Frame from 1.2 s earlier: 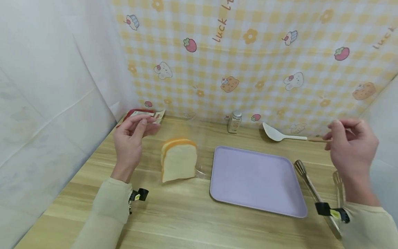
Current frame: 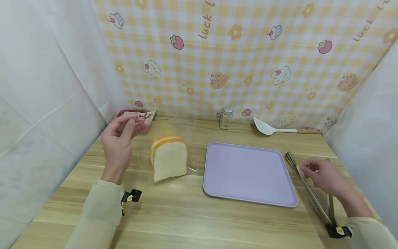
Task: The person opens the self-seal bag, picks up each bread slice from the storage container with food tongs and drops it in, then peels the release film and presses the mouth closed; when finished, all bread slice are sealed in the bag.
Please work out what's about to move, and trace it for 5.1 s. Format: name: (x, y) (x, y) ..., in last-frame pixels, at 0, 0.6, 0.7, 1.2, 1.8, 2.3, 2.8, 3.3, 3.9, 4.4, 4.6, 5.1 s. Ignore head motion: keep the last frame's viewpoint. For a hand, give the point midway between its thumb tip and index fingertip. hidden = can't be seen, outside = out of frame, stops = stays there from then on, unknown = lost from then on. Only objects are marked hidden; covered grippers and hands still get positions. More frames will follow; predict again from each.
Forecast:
right hand: (301, 170) (294, 169) (294, 166) (237, 138) (183, 116) (192, 116) (195, 117) (196, 117) (198, 116) (199, 119) stops

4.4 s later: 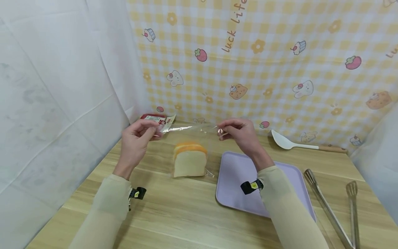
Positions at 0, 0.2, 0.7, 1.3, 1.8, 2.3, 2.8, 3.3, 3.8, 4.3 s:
left hand: (153, 126) (154, 127) (154, 126) (155, 127) (155, 127) (160, 126) (160, 122) (162, 124) stops
right hand: (218, 127) (219, 128) (219, 129) (216, 130) (215, 129) (215, 130) (217, 123) (200, 118) (169, 133) (176, 135)

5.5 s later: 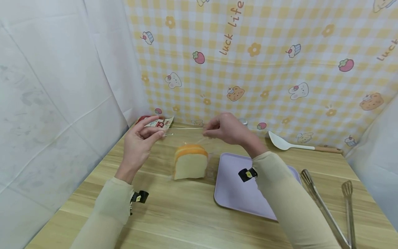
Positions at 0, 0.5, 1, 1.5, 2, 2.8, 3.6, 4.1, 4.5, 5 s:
clear self-seal bag with bread slices: (190, 154) (188, 154) (188, 154) (187, 154) (189, 155) (189, 155) (184, 158) (184, 167) (184, 172) (185, 172)
left hand: (158, 125) (155, 125) (154, 125) (155, 130) (162, 153) (160, 155) (156, 143) (162, 147) (164, 153) (167, 155)
right hand: (202, 136) (210, 133) (213, 132) (214, 130) (216, 130) (210, 154) (209, 155) (209, 167) (207, 172) (210, 175)

